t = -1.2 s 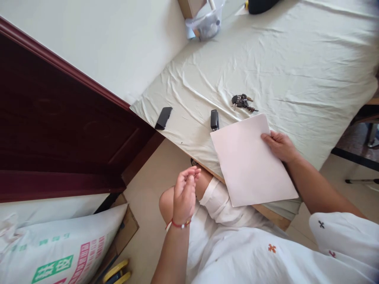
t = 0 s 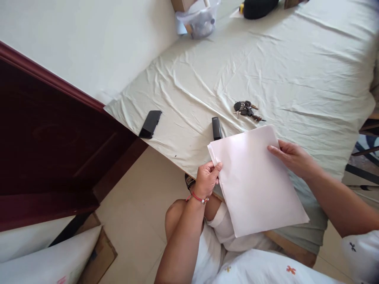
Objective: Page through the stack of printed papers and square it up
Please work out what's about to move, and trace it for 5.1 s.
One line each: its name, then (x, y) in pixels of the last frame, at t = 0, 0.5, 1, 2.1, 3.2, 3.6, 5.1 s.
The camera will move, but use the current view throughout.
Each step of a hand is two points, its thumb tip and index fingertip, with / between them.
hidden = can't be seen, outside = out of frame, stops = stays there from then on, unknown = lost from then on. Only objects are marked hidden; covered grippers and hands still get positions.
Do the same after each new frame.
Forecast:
stack of white printed papers: (257, 181) (255, 179) (254, 170) (257, 176) (254, 179) stops
left hand: (224, 163)/(224, 169) (217, 160)/(218, 162) (212, 159)/(206, 156) (210, 160)/(213, 159) (210, 160)/(197, 151) (210, 159)/(211, 161) (214, 161)/(216, 169)

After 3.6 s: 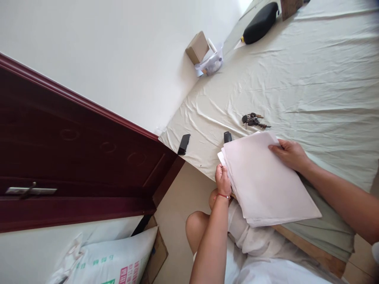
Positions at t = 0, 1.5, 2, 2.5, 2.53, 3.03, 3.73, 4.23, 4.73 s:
stack of white printed papers: (266, 180) (266, 181) (265, 180) (266, 175) (267, 175) (270, 173) (267, 177) (270, 164) (276, 178)
left hand: (225, 165)/(227, 166) (226, 166)/(230, 172) (227, 164)/(228, 172) (224, 163)/(226, 170) (224, 163)/(226, 169) (220, 164)/(226, 167) (225, 163)/(221, 161) (229, 168)/(229, 163) (232, 169)/(227, 159)

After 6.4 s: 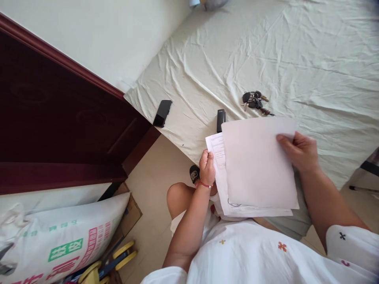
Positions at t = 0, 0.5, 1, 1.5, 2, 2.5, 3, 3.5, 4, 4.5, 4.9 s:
stack of white printed papers: (256, 166) (259, 170) (258, 171) (247, 171) (244, 172) (245, 176) (249, 182) stops

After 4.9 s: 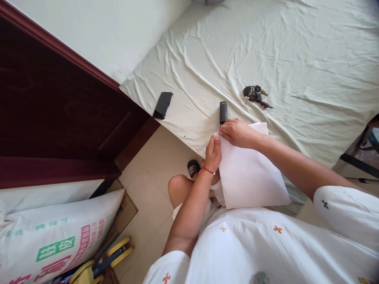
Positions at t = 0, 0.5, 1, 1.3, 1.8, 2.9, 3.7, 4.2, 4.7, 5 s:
stack of white printed papers: (249, 168) (248, 170) (242, 170) (241, 169) (243, 168) (250, 164) (242, 146) (246, 147) (247, 157) (251, 160)
left hand: (217, 137)/(221, 138) (212, 135)/(214, 143) (212, 132)/(217, 131) (209, 131)/(214, 133) (208, 133)/(213, 135) (228, 146)/(230, 148) (223, 147)/(222, 144) unknown
right hand: (220, 133)/(225, 139) (219, 135)/(225, 141) (234, 132)/(228, 132) (238, 130)/(236, 134) (251, 128)/(247, 131) (237, 121)/(232, 121) (254, 139)/(256, 142) (261, 142)/(260, 145) (256, 148)/(258, 152) (262, 139)/(262, 146)

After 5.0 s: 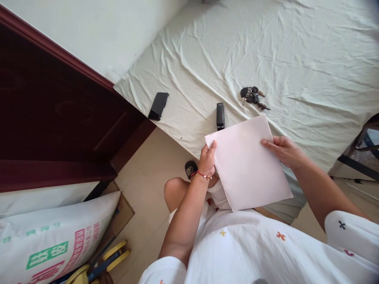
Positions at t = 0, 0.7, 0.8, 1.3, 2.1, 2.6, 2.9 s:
stack of white printed papers: (248, 163) (254, 168) (255, 167) (254, 163) (254, 159) (255, 159) (258, 164)
left hand: (216, 140)/(219, 138) (216, 132)/(219, 136) (218, 132)/(218, 136) (217, 129)/(216, 130) (212, 127)/(219, 117) (214, 130)/(224, 119) (216, 134)/(222, 118)
right hand: (259, 142)/(259, 149) (260, 142)/(259, 148) (259, 141)/(259, 146) (259, 134)/(256, 137) (260, 130)/(260, 135) (261, 130)/(258, 135) (264, 135)/(264, 141)

